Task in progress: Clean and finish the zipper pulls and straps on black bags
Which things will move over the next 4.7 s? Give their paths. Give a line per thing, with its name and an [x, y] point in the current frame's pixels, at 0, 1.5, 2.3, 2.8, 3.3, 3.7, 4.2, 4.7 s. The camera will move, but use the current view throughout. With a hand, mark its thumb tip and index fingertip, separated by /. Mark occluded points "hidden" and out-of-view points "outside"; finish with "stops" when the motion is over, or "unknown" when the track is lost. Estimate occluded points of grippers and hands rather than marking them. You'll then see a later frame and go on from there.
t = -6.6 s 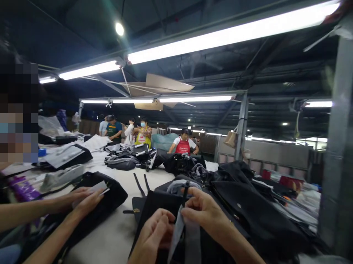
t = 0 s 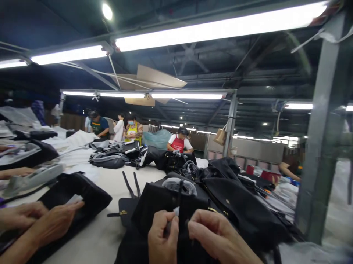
black backpack with wrapped handle: [175, 224] [175, 224] [175, 224] [168, 233] [175, 250] [172, 224] [164, 237] hidden
white tissue paper strip: [176, 213] [169, 219] [168, 223] [157, 246] hidden hidden hidden hidden
left hand: [178, 217]/[179, 221] [170, 216]/[164, 223] [169, 220]/[163, 221] unknown
right hand: [184, 219]/[190, 236] [178, 220]/[173, 202] [167, 216]/[163, 204] [160, 197]/[158, 184] [148, 212]/[147, 199] [207, 126]/[202, 118] [162, 188]/[175, 162] [162, 179]/[183, 105]

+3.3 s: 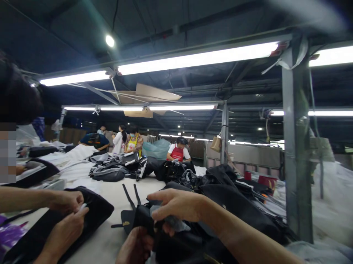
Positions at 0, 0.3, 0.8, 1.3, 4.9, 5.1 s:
black backpack with wrapped handle: [174, 242] [170, 219] [165, 232] [150, 217] [174, 255] [174, 255]
white tissue paper strip: hidden hidden hidden hidden [151, 257] [169, 261]
left hand: [137, 227]/[146, 231] [105, 202]/[123, 193] [147, 229]/[142, 218] unknown
right hand: [151, 210]/[150, 201] [195, 140]/[191, 133] [162, 191]/[172, 170] [160, 176]/[171, 133] [152, 249]/[146, 262] [158, 254]/[159, 262]

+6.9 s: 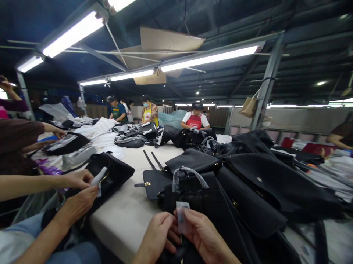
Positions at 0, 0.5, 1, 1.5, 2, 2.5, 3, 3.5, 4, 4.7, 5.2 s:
white tissue paper strip: [183, 217] [183, 219] [188, 217] [180, 232] [175, 232] [173, 232] [173, 232] [170, 229] [173, 227] stops
left hand: [179, 214]/[179, 226] [178, 199]/[177, 213] [181, 208]/[176, 214] [179, 213]/[172, 219] [178, 215]/[172, 221] [175, 219]/[171, 218] [177, 219]/[173, 223] [177, 220]/[172, 223] [176, 215]/[173, 223] [173, 217]/[174, 220] [171, 221]/[179, 228]
right hand: [183, 208]/[176, 213] [181, 211]/[170, 214] [184, 213]/[180, 222] [173, 216]/[175, 230] [172, 212]/[169, 218] [173, 217]/[177, 227] [173, 221]/[175, 227] [176, 217]/[173, 225] [179, 219]/[176, 225] [178, 215]/[174, 223] [178, 216]/[176, 225]

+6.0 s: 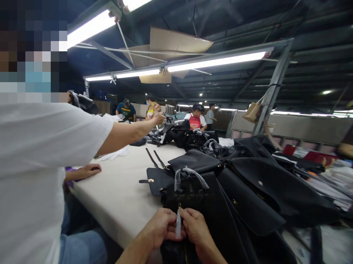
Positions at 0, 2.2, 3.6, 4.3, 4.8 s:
white tissue paper strip: [179, 223] [176, 219] [179, 215] [174, 217] [175, 215]
left hand: [183, 216]/[180, 220] [184, 211]/[181, 222] [182, 217]/[183, 212] [179, 210]/[179, 211] [182, 209]/[179, 212]

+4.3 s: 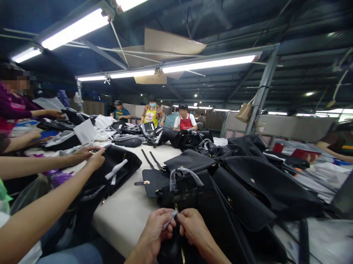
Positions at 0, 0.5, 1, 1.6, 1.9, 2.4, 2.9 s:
white tissue paper strip: [170, 219] [170, 217] [179, 226] [174, 222] [174, 223] [172, 227] [172, 216]
left hand: [175, 212]/[174, 213] [178, 211]/[175, 213] [168, 203]/[172, 218] [173, 219]/[175, 227] [173, 220]/[174, 227] [180, 213]/[176, 218] [178, 216]/[179, 222]
right hand: [178, 216]/[178, 227] [176, 212]/[177, 224] [174, 211]/[182, 220] [176, 218]/[181, 225] [176, 217]/[181, 224] [175, 213]/[180, 224] [172, 214]/[174, 225]

